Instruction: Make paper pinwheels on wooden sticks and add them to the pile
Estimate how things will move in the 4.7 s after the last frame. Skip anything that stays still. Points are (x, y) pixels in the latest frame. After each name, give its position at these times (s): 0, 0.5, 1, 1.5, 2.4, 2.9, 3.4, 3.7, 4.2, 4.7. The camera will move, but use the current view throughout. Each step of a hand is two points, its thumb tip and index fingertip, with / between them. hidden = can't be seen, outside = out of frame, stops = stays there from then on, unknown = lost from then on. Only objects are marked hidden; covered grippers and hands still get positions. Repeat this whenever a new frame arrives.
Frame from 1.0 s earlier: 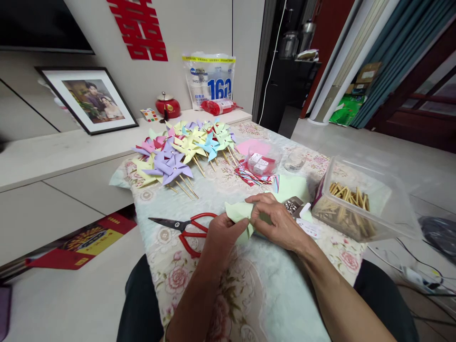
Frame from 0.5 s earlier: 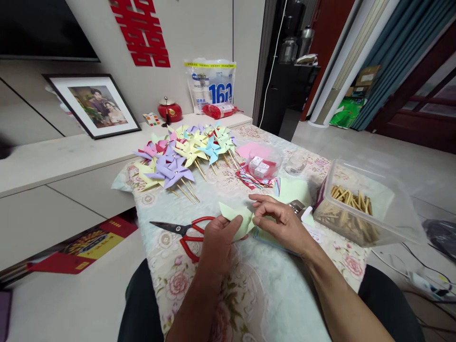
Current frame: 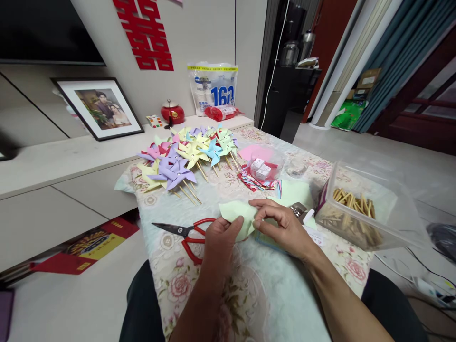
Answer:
light green paper pinwheel: (241, 217) (242, 218) (243, 217) (244, 217) (244, 218) (250, 231) (251, 234) (252, 232) (251, 230) (254, 232)
left hand: (247, 217)/(245, 214) (251, 219)/(249, 215) (253, 220)/(252, 216) (255, 221)/(252, 217) (255, 222)/(252, 217) (254, 239)/(257, 237) (244, 239)/(245, 239) (245, 238)/(245, 239) (242, 233)/(244, 235) (250, 237)/(252, 238)
right hand: (255, 222)/(256, 227) (255, 222)/(255, 229) (255, 222)/(256, 228) (256, 221)/(256, 227) (254, 221)/(256, 228) (262, 215)/(254, 193) (255, 239)/(246, 201) (254, 238)/(246, 200) (252, 230)/(249, 201) (255, 238)/(247, 198)

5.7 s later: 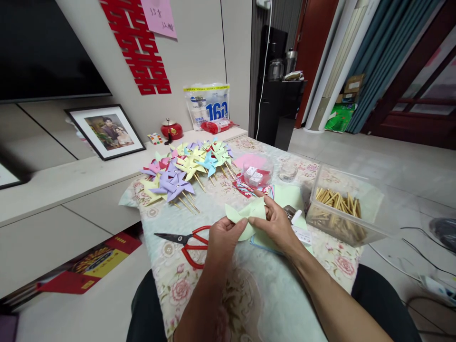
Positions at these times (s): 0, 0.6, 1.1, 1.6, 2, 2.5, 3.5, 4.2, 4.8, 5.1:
light green paper pinwheel: (248, 218) (246, 226) (247, 230) (247, 230) (244, 228) (237, 224) (231, 222) (234, 223) stops
left hand: (251, 219)/(248, 215) (250, 223)/(249, 218) (252, 227)/(252, 222) (252, 227)/(251, 223) (249, 226)/(248, 221) (240, 221)/(239, 216) (234, 219)/(234, 216) (241, 224)/(240, 222) stops
right hand: (248, 220)/(252, 190) (249, 214)/(249, 219) (247, 218)/(251, 223) (247, 219)/(251, 222) (246, 220)/(248, 220) (245, 224)/(245, 213) (241, 230)/(236, 228) (244, 228)/(246, 234) stops

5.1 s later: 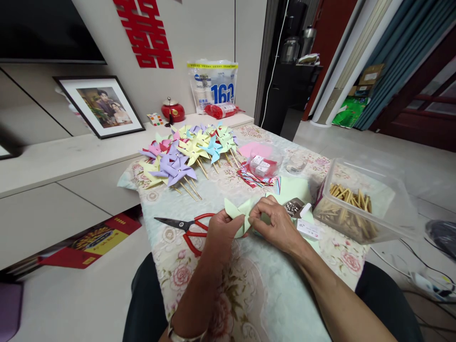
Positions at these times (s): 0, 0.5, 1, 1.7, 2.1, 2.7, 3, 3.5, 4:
light green paper pinwheel: (242, 214) (243, 215) (244, 218) (245, 218) (245, 224) (249, 230) (250, 229) (252, 222) (256, 211)
left hand: (249, 215)/(245, 212) (251, 218)/(248, 217) (252, 221)/(251, 219) (253, 221)/(252, 222) (248, 224)/(249, 226) unknown
right hand: (253, 218)/(254, 224) (253, 220)/(255, 225) (255, 222)/(256, 227) (256, 222)/(256, 227) (261, 204)/(259, 198) (253, 232)/(245, 195) (255, 233)/(246, 192) (257, 224)/(253, 186) (259, 213)/(261, 180)

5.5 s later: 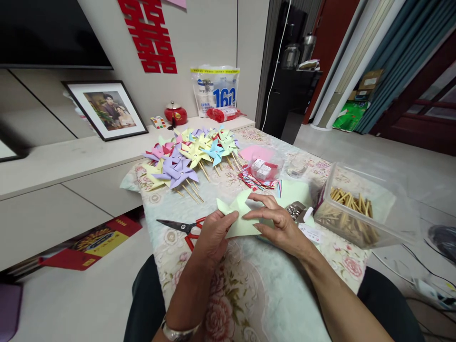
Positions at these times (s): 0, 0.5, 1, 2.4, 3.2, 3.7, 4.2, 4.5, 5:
light green paper pinwheel: (239, 215) (241, 215) (243, 217) (242, 217) (246, 215) (245, 215) (245, 215) (242, 212) (236, 205)
left hand: (243, 212)/(244, 207) (246, 214)/(245, 211) (252, 218)/(249, 214) (250, 219)/(249, 217) (250, 216)/(249, 211) (250, 215)/(250, 210) (249, 216)/(251, 210) (242, 212)/(243, 213) (235, 207)/(236, 207)
right hand: (253, 225)/(243, 219) (250, 224)/(249, 227) (253, 222)/(252, 227) (252, 220)/(253, 225) (301, 213)/(297, 218) (295, 214)/(293, 216) (295, 208)/(294, 213) (267, 206)/(268, 212) (247, 198)/(252, 207)

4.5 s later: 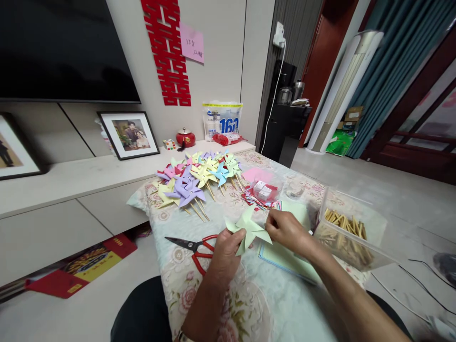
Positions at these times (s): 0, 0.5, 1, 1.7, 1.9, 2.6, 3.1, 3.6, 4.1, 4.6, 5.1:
light green paper pinwheel: (248, 229) (242, 223) (238, 223) (241, 225) stops
small metal pin: hidden hidden (254, 220) (246, 228) (247, 227) hidden hidden hidden hidden hidden hidden
left hand: (248, 229)/(248, 230) (242, 225)/(243, 224) (241, 224)/(239, 220) (248, 227)/(245, 222) (247, 227)/(245, 222) (247, 227)/(245, 222) (247, 228)/(245, 224) (248, 228)/(246, 225) (249, 227)/(245, 222) (248, 228)/(244, 226) (248, 229)/(244, 226)
right hand: (269, 225)/(271, 229) (252, 216)/(256, 226) (258, 219)/(258, 224) (248, 227)/(246, 232) (248, 227)/(247, 231) (249, 225)/(249, 231) (249, 226)/(249, 232) (248, 226)/(248, 231) (248, 228)/(251, 222) stops

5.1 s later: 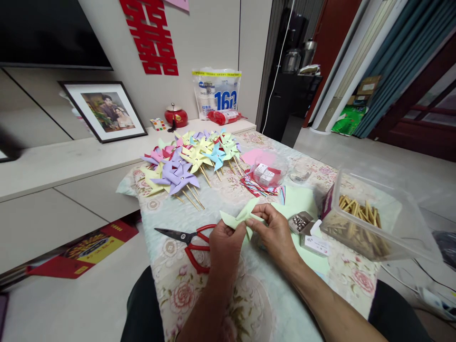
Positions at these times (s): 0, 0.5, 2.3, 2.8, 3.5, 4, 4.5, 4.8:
light green paper pinwheel: (242, 219) (243, 218) (245, 220) (246, 220) (245, 220) (249, 224) (255, 223) (254, 223)
left hand: (248, 221)/(243, 217) (248, 220)/(243, 215) (250, 221)/(245, 216) (250, 220)/(245, 216) (251, 220)/(247, 218) (253, 228)/(253, 222) (257, 227)/(254, 224) (256, 225)/(250, 225)
right hand: (247, 220)/(250, 213) (247, 220)/(251, 213) (308, 196)/(306, 186) (353, 212)/(351, 215) (353, 210)/(350, 216) (286, 205)/(282, 166) (260, 203)/(256, 188) (256, 228)/(258, 228)

